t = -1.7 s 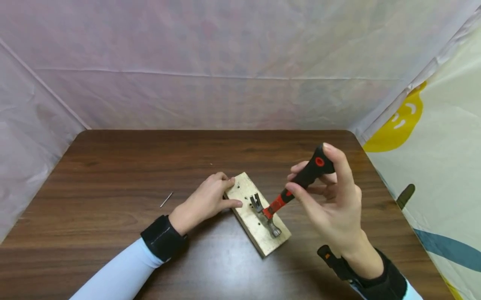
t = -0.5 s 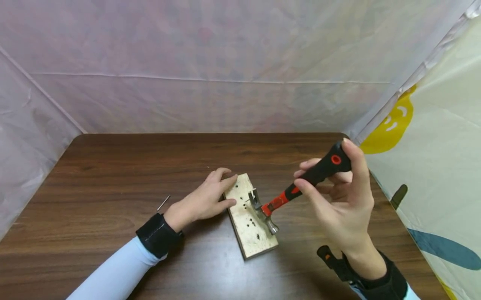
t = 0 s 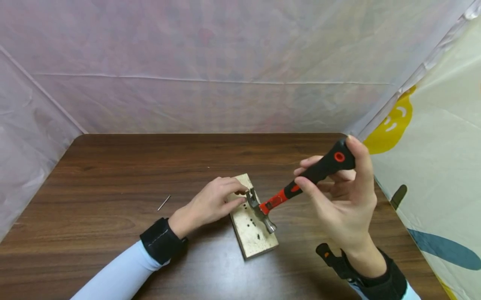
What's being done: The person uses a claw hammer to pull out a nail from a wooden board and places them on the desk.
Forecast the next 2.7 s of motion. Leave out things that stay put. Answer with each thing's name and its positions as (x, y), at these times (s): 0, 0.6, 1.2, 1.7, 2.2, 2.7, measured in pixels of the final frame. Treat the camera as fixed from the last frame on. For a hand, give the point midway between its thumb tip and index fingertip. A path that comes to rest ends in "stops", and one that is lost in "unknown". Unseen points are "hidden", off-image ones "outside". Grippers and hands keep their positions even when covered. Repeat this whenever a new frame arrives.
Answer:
small metal nail: (245, 196) (242, 196) (231, 182) (213, 195) (196, 209) hidden
left hand: (245, 197) (243, 201) (228, 186) (197, 209) (192, 211) (199, 206)
right hand: (317, 161) (314, 162) (308, 162) (302, 159) stops

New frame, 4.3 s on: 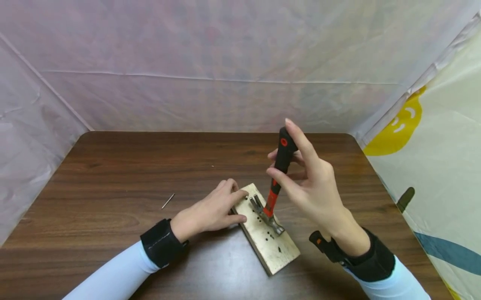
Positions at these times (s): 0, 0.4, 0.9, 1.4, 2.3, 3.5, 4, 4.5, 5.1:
red and black claw hammer: (276, 184) (266, 180) (260, 173) (258, 174) (250, 168) (253, 171) (254, 172) (254, 171) (259, 177)
right hand: (275, 151) (257, 146) (249, 138) (244, 136) (229, 128) (242, 136) (242, 165) (243, 171) (250, 178)

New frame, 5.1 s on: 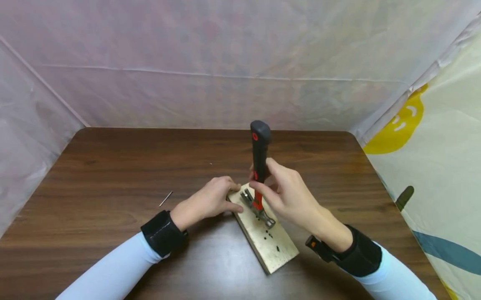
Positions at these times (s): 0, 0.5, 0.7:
red and black claw hammer: (259, 177) (271, 181) (279, 182)
right hand: (249, 178) (261, 181) (269, 182)

